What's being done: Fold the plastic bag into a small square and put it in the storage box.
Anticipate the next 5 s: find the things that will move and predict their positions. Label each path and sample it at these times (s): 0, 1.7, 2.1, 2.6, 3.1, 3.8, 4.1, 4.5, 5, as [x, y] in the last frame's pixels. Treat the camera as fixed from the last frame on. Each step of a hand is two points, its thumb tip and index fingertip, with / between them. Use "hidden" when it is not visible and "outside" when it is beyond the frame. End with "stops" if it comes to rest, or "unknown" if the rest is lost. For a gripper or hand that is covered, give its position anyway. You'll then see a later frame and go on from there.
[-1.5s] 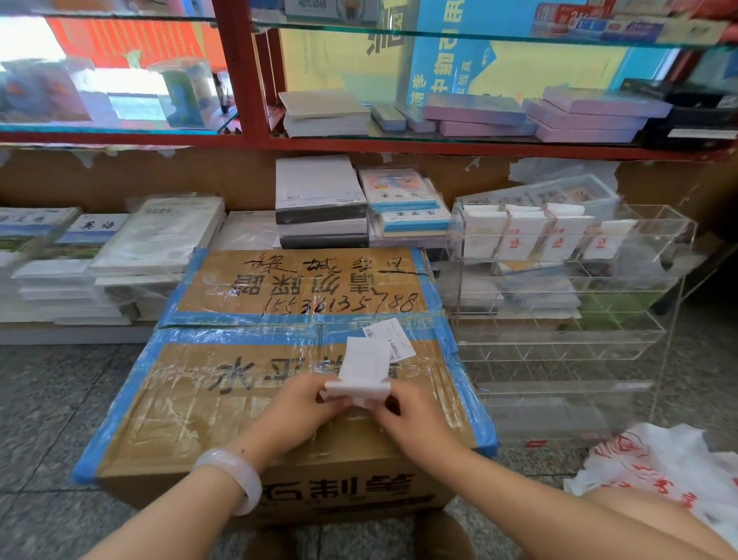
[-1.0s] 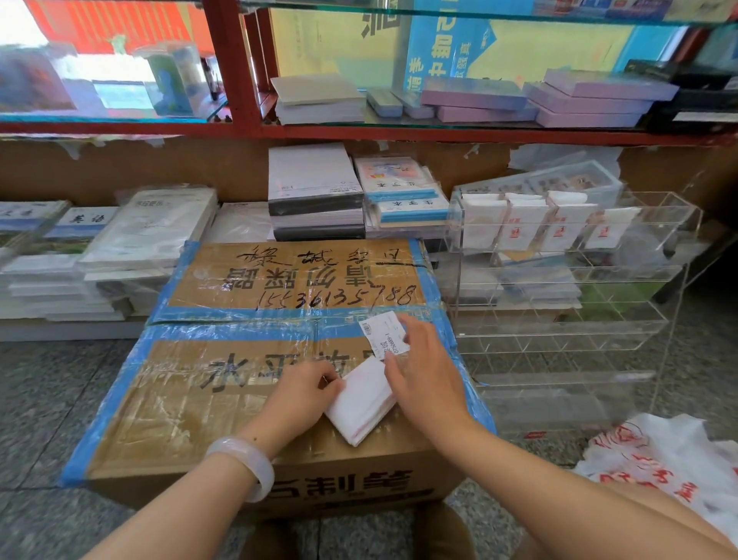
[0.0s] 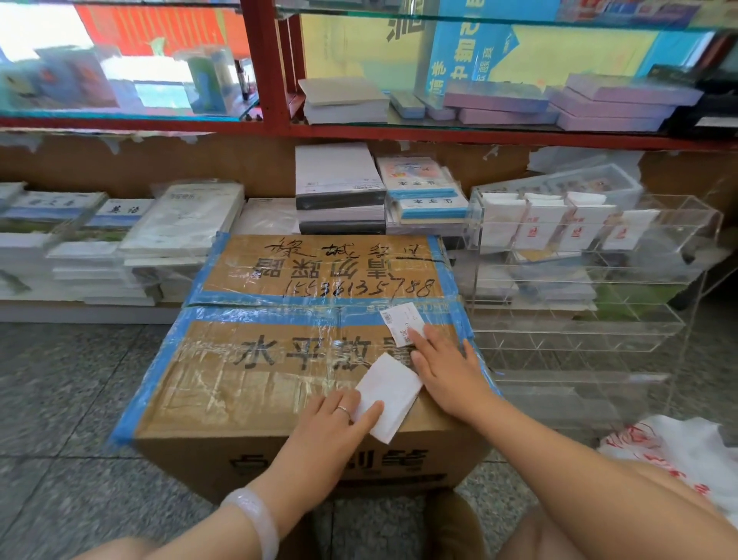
small folded white plastic bag: [387, 396] hidden hidden hidden [635, 213] stops
white plastic bag with red print: hidden hidden hidden hidden outside [550, 465] [542, 402] [527, 284] [373, 318]

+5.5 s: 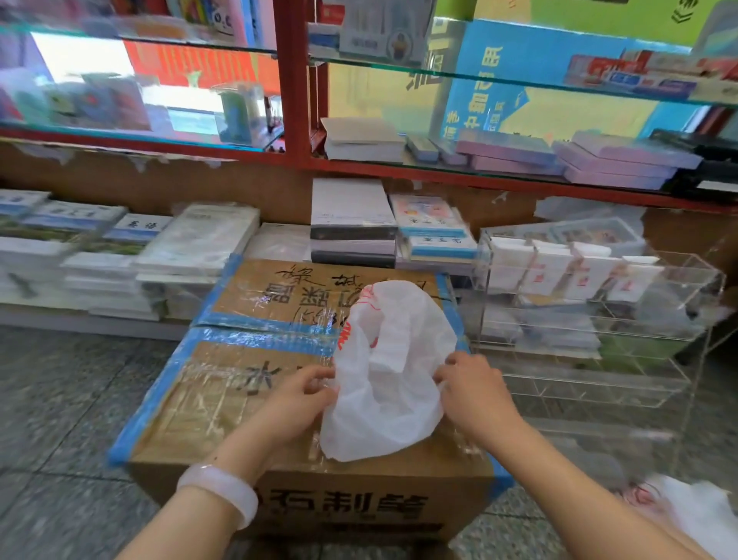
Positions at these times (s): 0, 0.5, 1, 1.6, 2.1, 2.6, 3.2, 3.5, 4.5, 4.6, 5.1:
white plastic bag with red print: [389, 369] [398, 347] [373, 346] [380, 369] [401, 382] [375, 378] [377, 355] [415, 373] [362, 359] [365, 363] [352, 353]
left hand: [346, 385]/[344, 369] [360, 381]/[353, 385] [269, 367]/[278, 366] [288, 350]/[295, 360] [310, 378]/[317, 382] [248, 360]/[252, 358] [272, 393]/[280, 413] [363, 388]/[367, 398] [250, 360]/[273, 372] [261, 377]/[275, 384] [233, 392]/[237, 383]
right hand: [434, 364]/[426, 367] [386, 359]/[380, 341] [404, 411]/[386, 384] [410, 367]/[405, 349] [394, 358]/[386, 354] [375, 459]/[357, 421] [460, 363]/[468, 376] [480, 426]/[471, 440] [500, 358]/[479, 375] [490, 363]/[473, 380] [487, 416]/[484, 411]

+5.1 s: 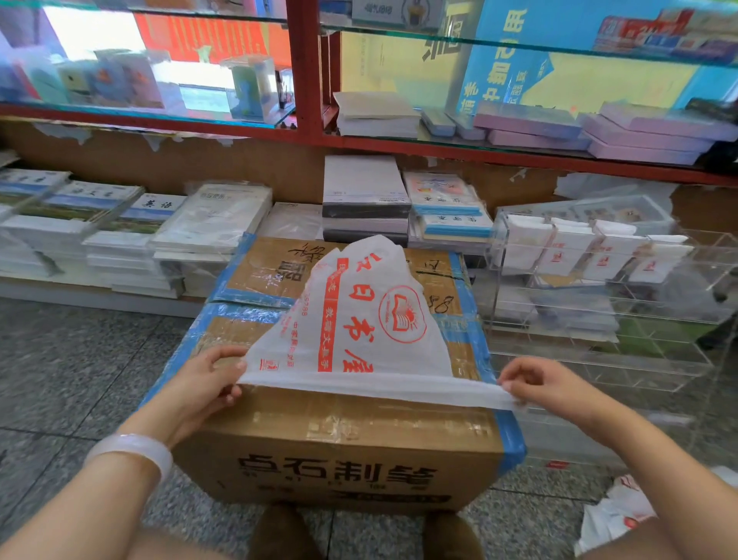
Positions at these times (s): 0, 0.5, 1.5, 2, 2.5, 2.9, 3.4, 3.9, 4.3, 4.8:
white plastic bag with red print: [363, 329] [379, 341] [345, 346] [343, 350] [348, 358] [340, 370] [363, 371] [353, 356] [357, 346] [354, 362]
left hand: [247, 365]/[251, 356] [283, 398]/[273, 393] [226, 396]/[238, 400] [308, 459]/[336, 406] [306, 404]/[322, 369] [304, 285]/[313, 282] [300, 314]/[290, 323] [282, 298]/[286, 295] [277, 285]/[281, 280] [303, 324]/[275, 293]
right hand: [498, 394]/[495, 388] [379, 445]/[365, 416] [487, 407]/[489, 378] [333, 434]/[328, 390] [444, 331]/[439, 298] [365, 297]/[359, 272] [440, 276]/[431, 273] [384, 290]/[373, 263] [281, 424]/[255, 407] [345, 303]/[338, 281]

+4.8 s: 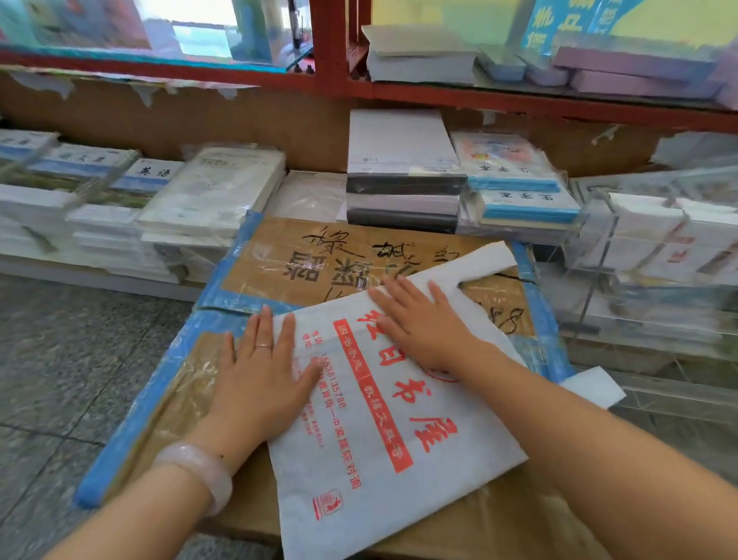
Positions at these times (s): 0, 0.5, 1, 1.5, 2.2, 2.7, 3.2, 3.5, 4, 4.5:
white plastic bag with red print: [386, 398] [370, 378] [370, 389] [379, 475] [374, 459] [363, 437] [371, 439] [377, 440] [370, 440] [363, 449]
left hand: [319, 348]/[282, 300] [306, 317]/[275, 273] [331, 497]/[294, 415] outside/[279, 492] [225, 400]/[206, 455] [227, 396]/[205, 449] [236, 398]/[219, 441] [236, 398]/[224, 432] [231, 403]/[221, 423] [353, 443]/[348, 370]
right hand: [376, 315]/[366, 282] [437, 308]/[434, 267] [559, 443]/[523, 356] outside/[486, 494] outside/[539, 510] [469, 455]/[445, 448] [540, 390]/[535, 403] [579, 429]/[575, 431] [360, 479]/[340, 393] [366, 487]/[350, 399]

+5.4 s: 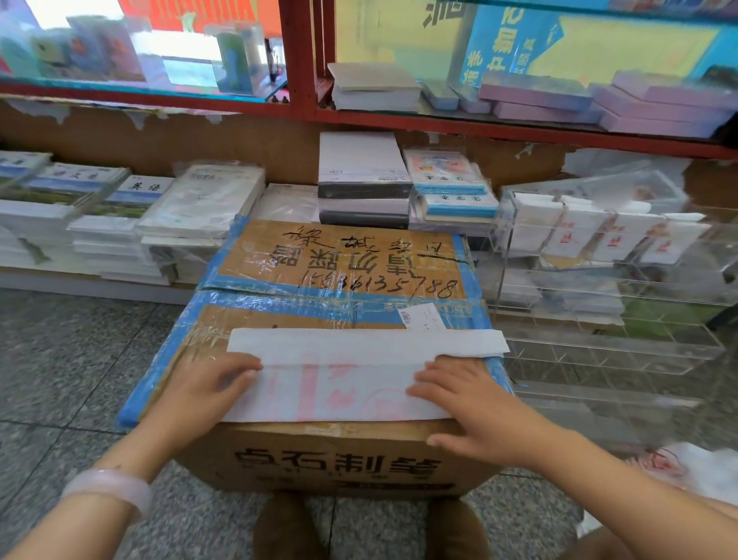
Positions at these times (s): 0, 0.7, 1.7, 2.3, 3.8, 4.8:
white plastic bag with red print: [352, 375] [342, 343] [340, 345] [340, 348] [365, 399] [379, 382]
left hand: [255, 368]/[269, 366] [245, 352]/[250, 347] [233, 341]/[222, 316] [263, 337]/[254, 306] [363, 411]/[380, 403] [320, 366]/[322, 373]
right hand: [425, 436]/[410, 393] [420, 337]/[422, 336] [314, 362]/[302, 329] [372, 349]/[361, 313] [372, 400]/[352, 393] [451, 363]/[447, 375]

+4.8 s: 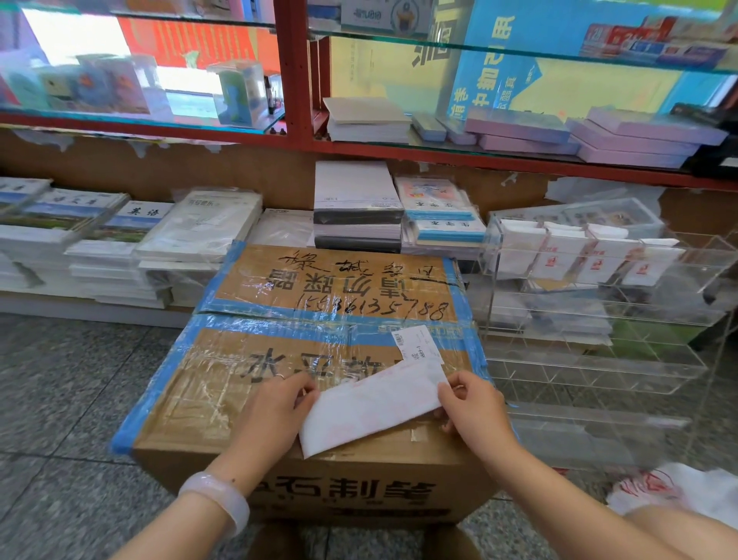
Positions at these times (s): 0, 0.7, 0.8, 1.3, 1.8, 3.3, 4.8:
white plastic bag with red print: [372, 404] [358, 394] [359, 394] [371, 387] [376, 408] [344, 388] [348, 410]
left hand: [314, 389]/[316, 395] [309, 384]/[308, 387] [309, 387]/[309, 386] [351, 427]/[335, 391] [312, 478]/[330, 429] [340, 422]/[346, 404] [358, 496]/[355, 420]
right hand: [443, 385]/[439, 397] [383, 376]/[380, 357] [348, 399]/[338, 374] [354, 396]/[331, 362] [459, 333]/[457, 315] [354, 404]/[346, 400] [348, 387]/[330, 357]

